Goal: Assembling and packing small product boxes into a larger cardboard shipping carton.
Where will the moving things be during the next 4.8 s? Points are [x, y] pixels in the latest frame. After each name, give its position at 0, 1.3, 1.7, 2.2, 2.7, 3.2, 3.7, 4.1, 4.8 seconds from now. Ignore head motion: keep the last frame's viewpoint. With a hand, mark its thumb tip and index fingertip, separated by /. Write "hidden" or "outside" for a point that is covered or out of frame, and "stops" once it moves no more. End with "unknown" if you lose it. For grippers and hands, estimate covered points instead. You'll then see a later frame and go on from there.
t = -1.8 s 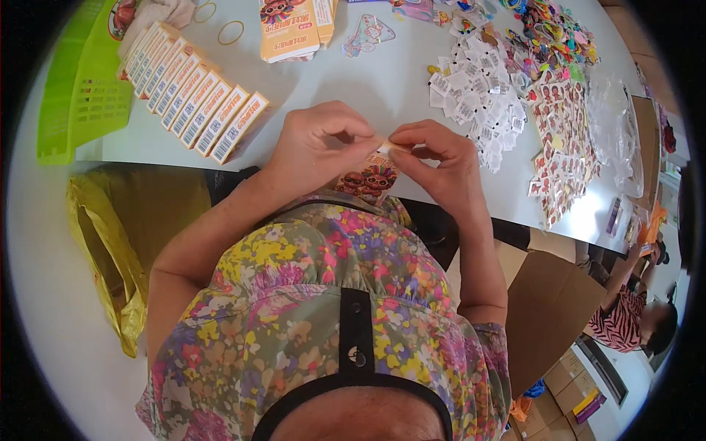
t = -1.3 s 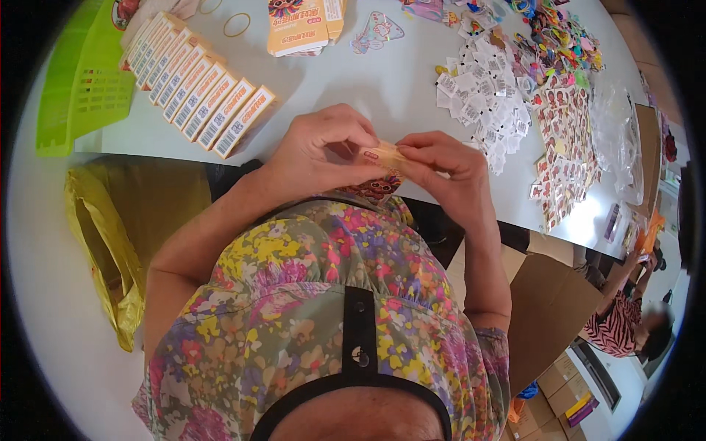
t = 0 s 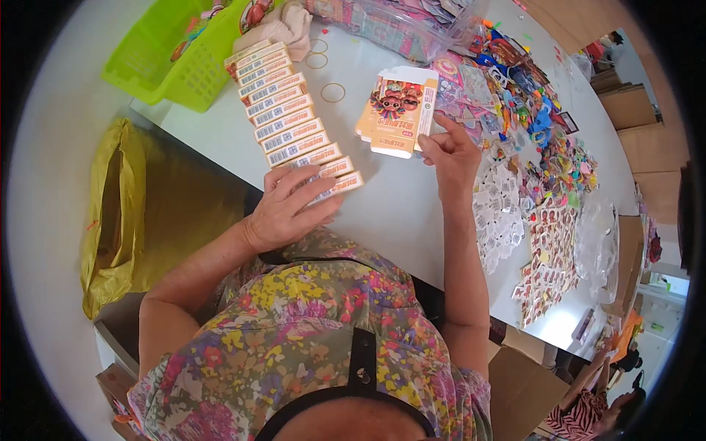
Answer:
small orange product box: [399, 112] [470, 292] [453, 279] [444, 271] [447, 265] [468, 270] [477, 217] [474, 216] [469, 218]
small white sachet: hidden hidden hidden hidden hidden hidden hidden [507, 213] [478, 209]
left hand: [317, 214]/[337, 201] [428, 262]/[439, 236] [409, 266]/[435, 226] [430, 245]/[428, 236] [427, 244]/[428, 240] [415, 256]/[436, 240] [431, 237]/[443, 178] [433, 238]/[445, 183] [431, 229]/[448, 191]
right hand: [422, 139]/[434, 119] [445, 263]/[444, 255] [443, 264]/[458, 249] [446, 255]/[444, 251] [440, 260]/[438, 257] [449, 274]/[452, 263] [498, 206]/[508, 204] [508, 206]/[512, 204] [482, 216]/[483, 213]

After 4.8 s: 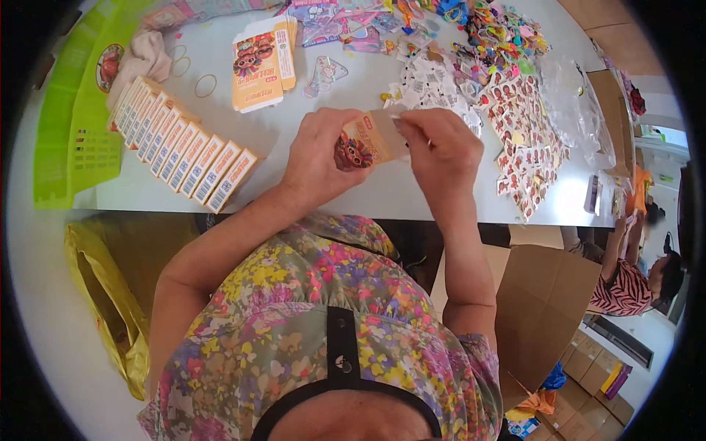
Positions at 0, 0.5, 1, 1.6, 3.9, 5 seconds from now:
small orange product box: [366, 141] [344, 137] [345, 139] [346, 138] [344, 145] [353, 138]
pastel printed card packet: hidden outside [346, 3] [369, 15] hidden hidden
pink ring trinket: hidden hidden hidden hidden [421, 26] [380, 121]
left hand: [364, 163]/[357, 115] [358, 158]/[332, 112] [360, 163]/[332, 117] [361, 158]/[336, 114] stops
right hand: [406, 125]/[405, 121] [380, 85]/[377, 79] [361, 17]/[342, 0] [387, 32]/[383, 20] [424, 19]/[425, 10] [395, 111]/[402, 98]

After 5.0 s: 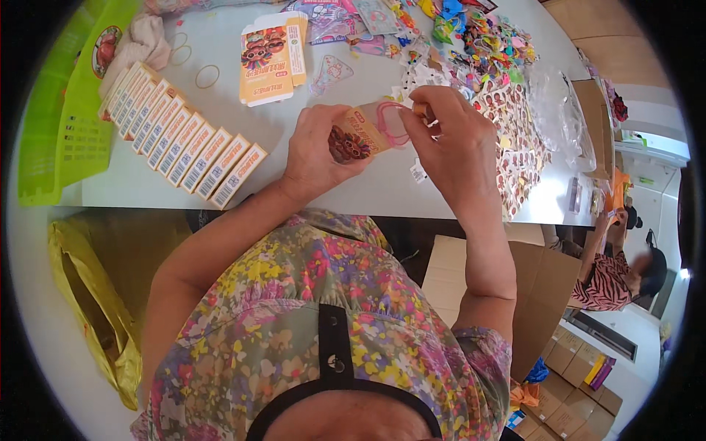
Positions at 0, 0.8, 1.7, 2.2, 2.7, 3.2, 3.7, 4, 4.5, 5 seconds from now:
small orange product box: [359, 136] [352, 132] [367, 173] [352, 202] [356, 207] [356, 209] [259, 177] [262, 178] [251, 190] [251, 190]
small orange product box: hidden hidden hidden hidden hidden hidden [273, 58] [273, 58] [273, 58] [260, 40]
left hand: [364, 155]/[348, 110] [367, 156]/[343, 106] [357, 193]/[347, 143] [346, 195]/[344, 169] [355, 174]/[352, 168] [352, 203]/[356, 188] [250, 200]/[245, 188] [249, 202]/[248, 190] [264, 117]/[248, 82] [262, 41]/[231, 2]
right hand: [408, 113]/[416, 101] [376, 139]/[370, 116] [392, 168]/[407, 143] [377, 182]/[377, 166] [381, 180]/[378, 176] [382, 205]/[381, 188] [287, 176]/[281, 151] [287, 187]/[274, 132] [313, 198]/[301, 145] [328, 176]/[320, 141]

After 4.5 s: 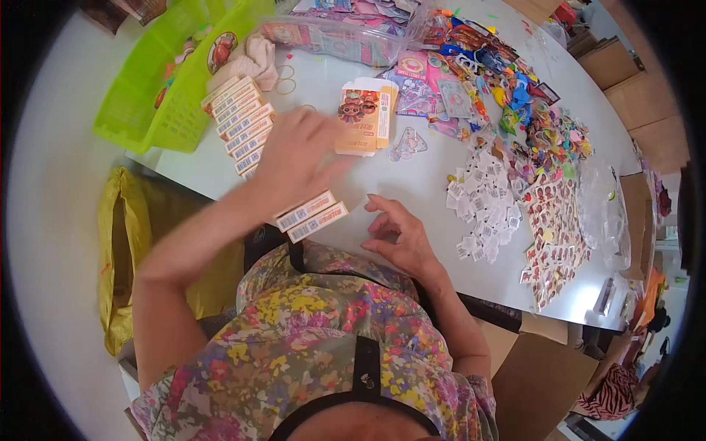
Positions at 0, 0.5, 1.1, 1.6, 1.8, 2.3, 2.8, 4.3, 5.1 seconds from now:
small orange product box: [362, 116] [353, 98] [424, 151] [426, 229] [420, 243] [417, 245] [415, 270] [445, 234] [400, 189]
stack of flat orange boxes: [366, 119] [360, 108] [354, 107] stops
left hand: [344, 166]/[339, 133] [354, 99]/[334, 55] [420, 142]/[419, 99] [428, 284]/[443, 234] [420, 297]/[442, 244] [419, 235]/[417, 208] [410, 259]/[422, 236] [421, 257]/[431, 205] [406, 228]/[394, 158]
right hand: [366, 248]/[368, 199] [384, 232]/[385, 200] [460, 166]/[460, 148] [432, 233]/[440, 213] [424, 239]/[436, 218] [440, 235]/[439, 230] [442, 252]/[442, 241] [462, 242]/[463, 231] [489, 104]/[487, 96]

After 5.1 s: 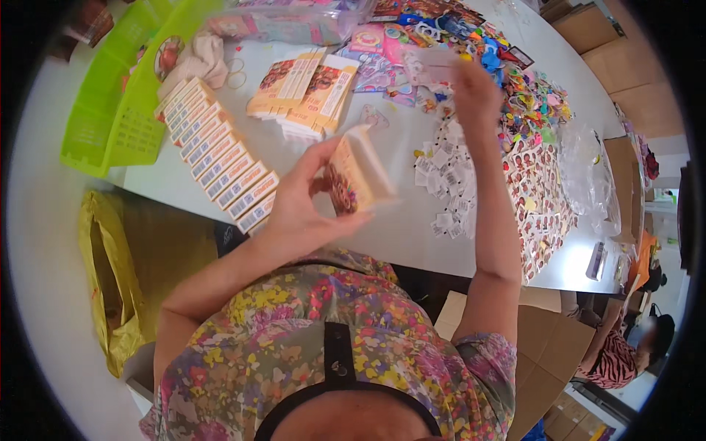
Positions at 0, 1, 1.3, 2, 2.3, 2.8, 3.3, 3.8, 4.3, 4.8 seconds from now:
small orange product box: [356, 174] [383, 193] [373, 206] [385, 212] [388, 211] [392, 204] [395, 199] [379, 206] [395, 205] [391, 198]
pastel printed card packet: [428, 66] [436, 199] [403, 194] hidden hidden hidden hidden hidden hidden hidden
small white sachet: hidden hidden hidden [486, 181] [497, 185] [482, 182] [428, 201] hidden hidden hidden
small cartoon sticker: hidden hidden hidden hidden hidden hidden hidden hidden [523, 179] [539, 180]
left hand: [368, 215]/[348, 141] [373, 214]/[379, 165] [379, 232]/[374, 179] [385, 233]/[386, 186] [384, 230]/[387, 182] [388, 226]/[391, 177] [386, 220]/[391, 176] [385, 230]/[385, 183] [397, 232]/[396, 180] [395, 225]/[389, 173]
right hand: [455, 71]/[452, 64] [446, 192]/[453, 183] [410, 218]/[412, 195] [483, 189]/[491, 177] [495, 184]/[499, 180] [488, 177]/[490, 171] [440, 205]/[441, 195] [413, 223]/[413, 201] [523, 182]/[529, 180] [533, 185]/[534, 182]

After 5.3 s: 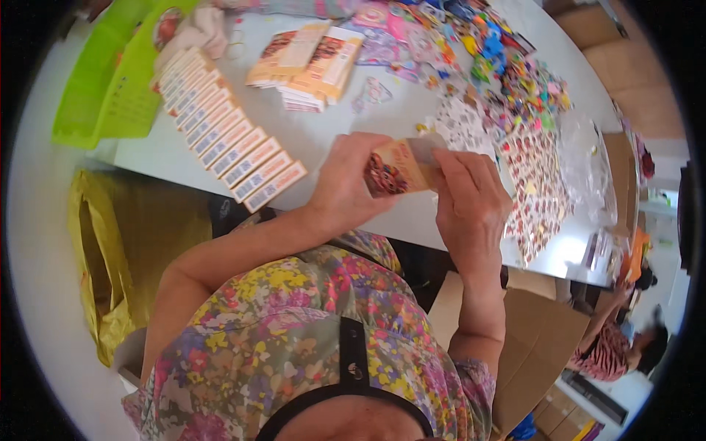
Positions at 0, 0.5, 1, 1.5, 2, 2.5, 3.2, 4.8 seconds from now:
small orange product box: [397, 168] [367, 156] [338, 149] [331, 115] [333, 98] [332, 90] [332, 95] [368, 130]
pastel printed card packet: hidden hidden hidden [346, 108] [357, 86] [341, 85] [336, 93] hidden
pale card packet with pink stripe: hidden [410, 37] [410, 37] [419, 37] [432, 68] [458, 68] [391, 58] [391, 58]
yellow plastic toy: hidden hidden hidden [469, 42] [469, 42] [469, 42] [469, 42] [416, 101]
left hand: [391, 193]/[383, 143] [358, 185]/[342, 122] [321, 174]/[307, 111] [328, 147]/[305, 82] [338, 128]/[317, 68] [342, 131]/[304, 66] [340, 133]/[308, 68] [363, 159]/[351, 99]
right hand: [441, 173]/[433, 155] [394, 134]/[401, 121] [361, 125]/[361, 116] [423, 57]/[425, 53] [494, 74]/[493, 72] [506, 91]/[508, 84] [473, 65]/[480, 62] [434, 116]/[435, 101]

